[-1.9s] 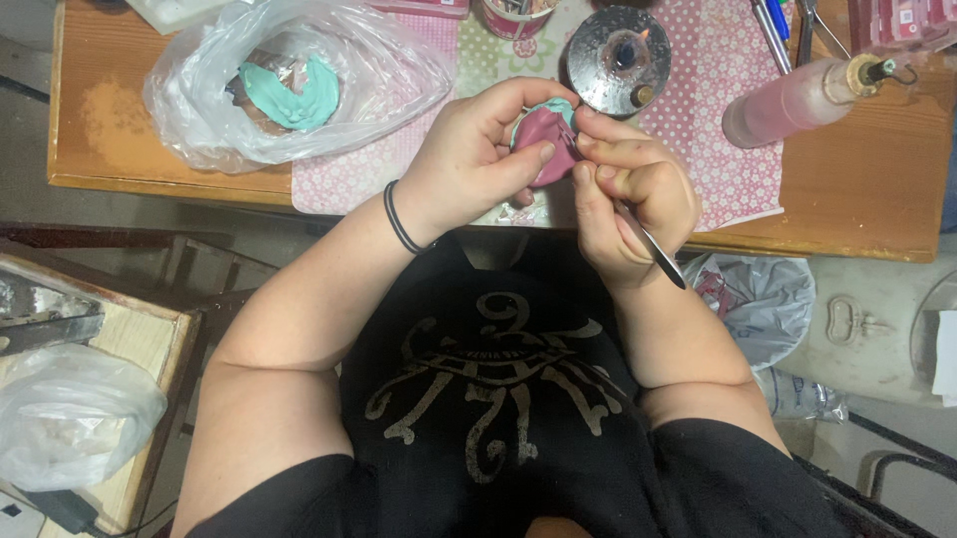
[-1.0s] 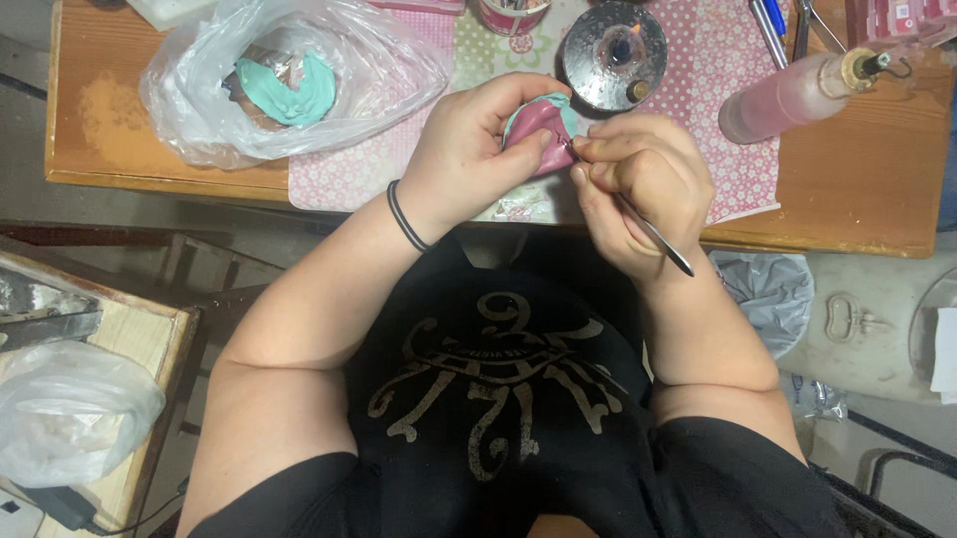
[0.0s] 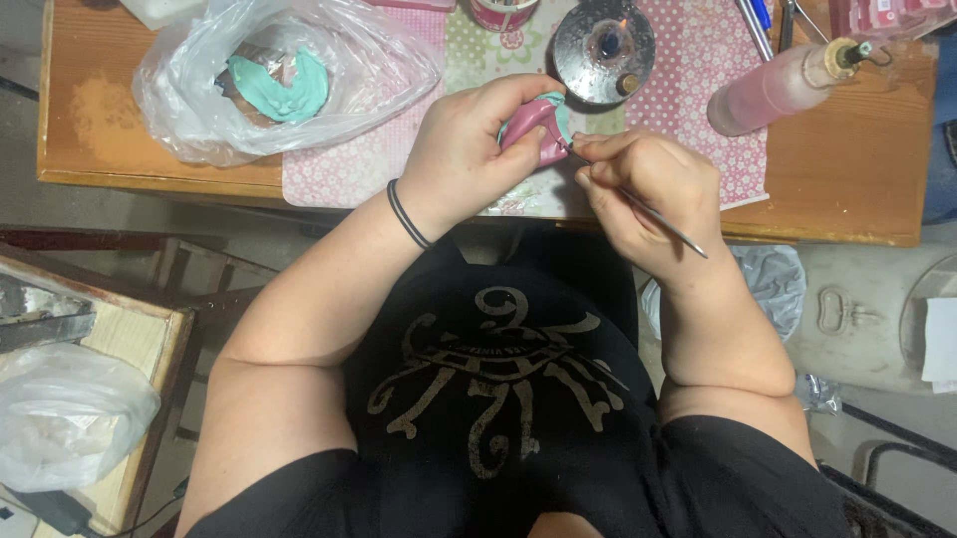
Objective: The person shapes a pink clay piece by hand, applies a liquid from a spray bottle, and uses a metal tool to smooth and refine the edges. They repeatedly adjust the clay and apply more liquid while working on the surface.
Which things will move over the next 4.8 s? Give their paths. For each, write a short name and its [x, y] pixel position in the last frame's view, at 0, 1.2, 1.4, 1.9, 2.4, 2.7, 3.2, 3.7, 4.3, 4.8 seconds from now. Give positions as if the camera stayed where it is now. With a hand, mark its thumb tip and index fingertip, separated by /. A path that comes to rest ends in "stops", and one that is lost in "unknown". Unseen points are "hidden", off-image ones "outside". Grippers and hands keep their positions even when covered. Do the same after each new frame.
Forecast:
pink wax piece on teal dental cast: [537, 129] [545, 139] [546, 141] [546, 143] [539, 147] [540, 150] [553, 169] [570, 174] [512, 134] [454, 107]
flat-handled metal scalpel: [646, 208] [657, 227] [657, 231] [652, 247] [648, 245] [646, 246] [673, 245] outside [890, 232] [832, 164]
bottle of pink liquid with nozzle: [778, 87] [778, 87] [778, 87] [778, 87] [778, 87] [778, 87] [778, 87] [778, 87] [778, 87] [840, 112]
left hand: [534, 136]/[554, 91] [548, 133]/[552, 103] [547, 135]/[553, 103] [547, 136]/[551, 103] [539, 141]/[541, 107] [541, 144]/[542, 113] [554, 167]/[568, 115] [577, 172]/[593, 139] [541, 110]/[519, 90] [455, 99]/[442, 44]
right hand: [581, 173]/[610, 188] [614, 194]/[644, 204] [615, 202]/[645, 207] [612, 214]/[640, 221] [602, 207]/[625, 219] [605, 211]/[631, 224] [613, 198]/[636, 211] [953, 264]/outside outside [776, 132]/[861, 138]

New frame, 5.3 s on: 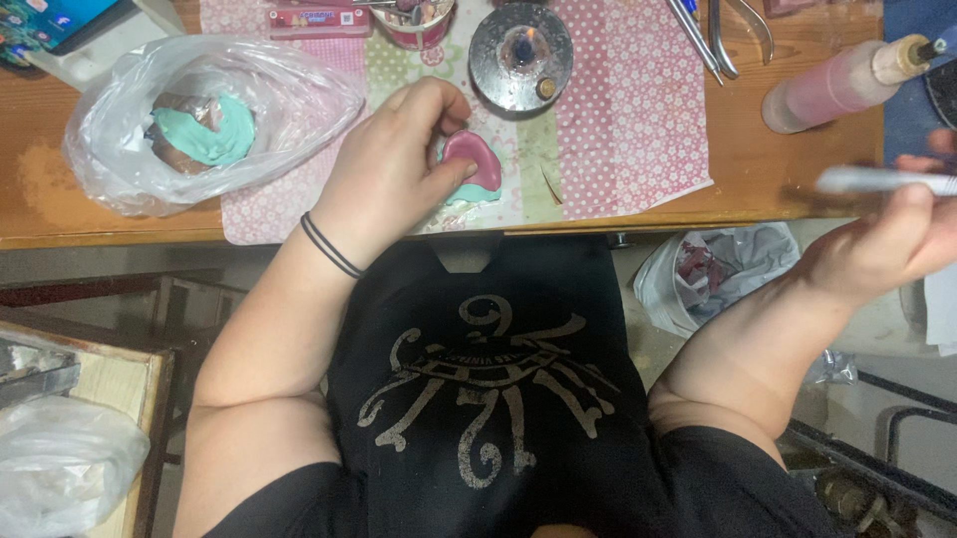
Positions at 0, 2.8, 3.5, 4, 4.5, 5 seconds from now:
pink wax piece on teal dental cast: [471, 166] [457, 143] [466, 146] stops
flat-handled metal scalpel: [890, 181] [657, 122] stops
thin double-ended metal wax spatula: hidden hidden [657, 76] [634, 89] stops
left hand: [465, 169]/[456, 123] [480, 201]/[452, 144] [480, 199]/[461, 160] [480, 199]/[468, 150] stops

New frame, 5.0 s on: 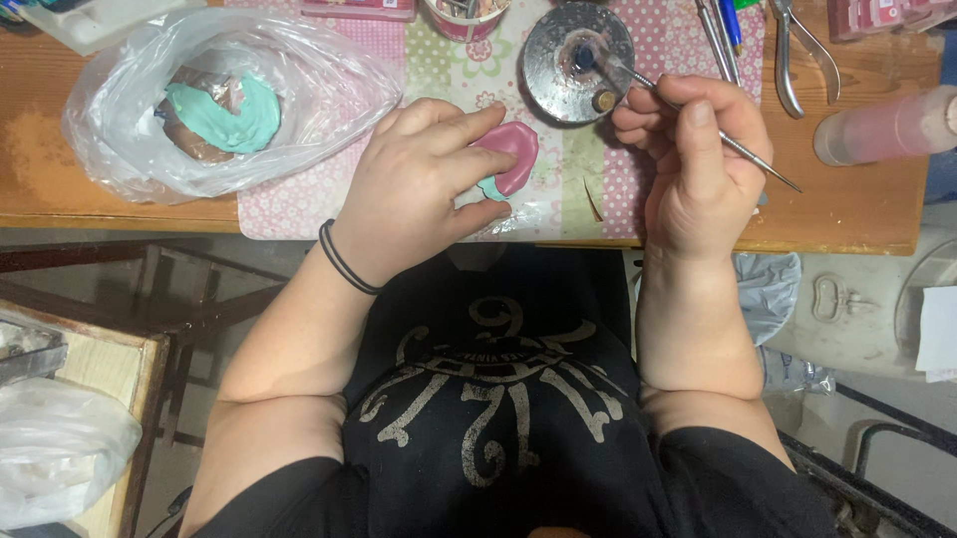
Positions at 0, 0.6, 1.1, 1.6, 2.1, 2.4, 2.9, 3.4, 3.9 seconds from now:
thin double-ended metal wax spatula: [694, 120] [692, 121] [693, 122] [694, 122] [688, 160] [597, 249] [596, 248] [606, 230] [603, 218]
left hand: [509, 210]/[503, 165] [505, 199]/[494, 160] [504, 202]/[495, 160] [503, 202]/[495, 161] [500, 204]/[484, 170] [502, 204]/[483, 172] [497, 202]/[482, 172] stops
right hand: [696, 99]/[671, 90] [699, 108]/[670, 88] [699, 110]/[672, 90] [699, 110]/[672, 92] [650, 142]/[642, 108] [563, 226]/[574, 232] [560, 220]/[575, 233] [573, 202]/[585, 216] [578, 194]/[585, 205]

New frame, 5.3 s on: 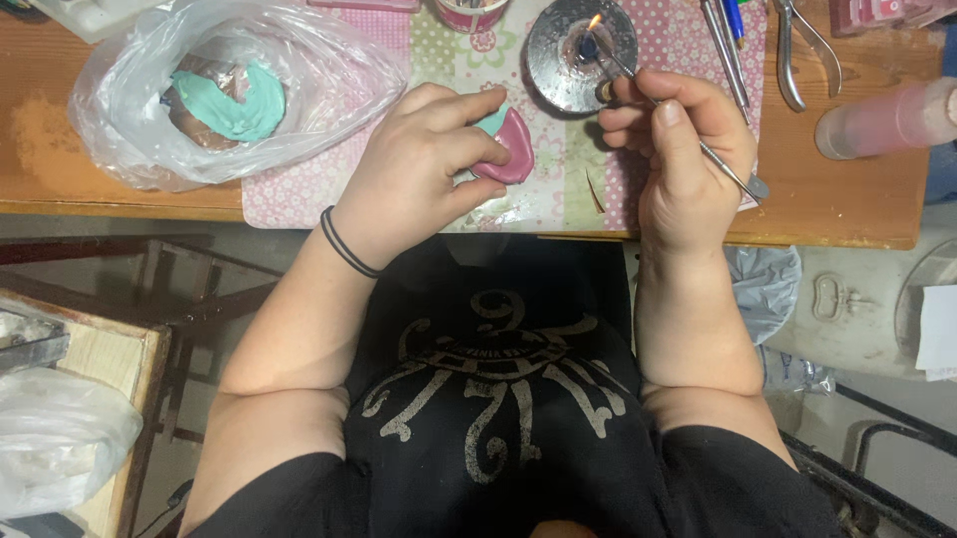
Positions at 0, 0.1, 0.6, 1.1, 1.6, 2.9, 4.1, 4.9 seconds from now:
pink wax piece on teal dental cast: [504, 145] [504, 145] [503, 147] [501, 150] [503, 149] [518, 158] [164, 135] [162, 123]
thin double-ended metal wax spatula: [676, 121] [677, 121] [623, 221] [628, 206] [618, 181] hidden [778, 63] [778, 63]
teal horseshoe-shaped dental cast: [230, 108] [230, 108] [230, 108] [230, 108] [230, 108] [230, 108] hidden [213, 92]
left hand: [504, 182]/[503, 165] [504, 181]/[504, 163] [503, 181]/[507, 164] [504, 187]/[506, 170] [501, 188]/[503, 171] [502, 189]/[504, 170] [270, 99]/[253, 94] unknown
right hand: [663, 103]/[647, 83] [664, 102]/[648, 79] [588, 197]/[582, 199] [587, 182]/[583, 183] [585, 163]/[580, 162] unknown

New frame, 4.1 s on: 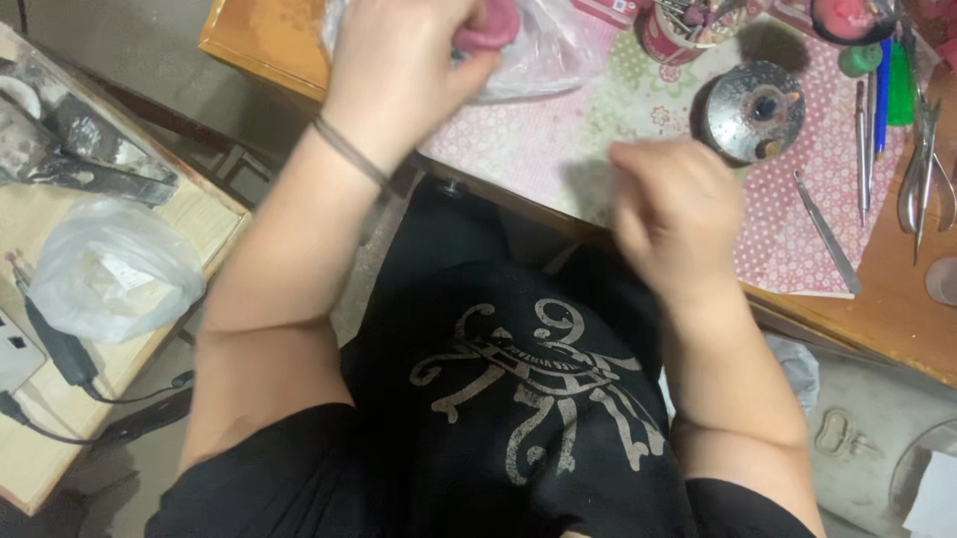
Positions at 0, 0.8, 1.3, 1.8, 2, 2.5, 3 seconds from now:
pink wax piece on teal dental cast: [487, 25] [462, 20] [448, 17] [465, 11] [473, 8] [473, 8] hidden
teal horseshoe-shaped dental cast: hidden [433, 24] [524, 14] [495, 36] [483, 32] [446, 61] [551, 98]
open clear plastic bag: [531, 52] [448, 39] [488, 56] [483, 68] [470, 65] [491, 65] [491, 19]
right hand: [635, 167]/[615, 149] [446, 42]/[463, 32] [546, 10]/[549, 32] [516, 56]/[511, 53] [514, 83]/[517, 16] [545, 69]/outside [627, 88]/[617, 31]

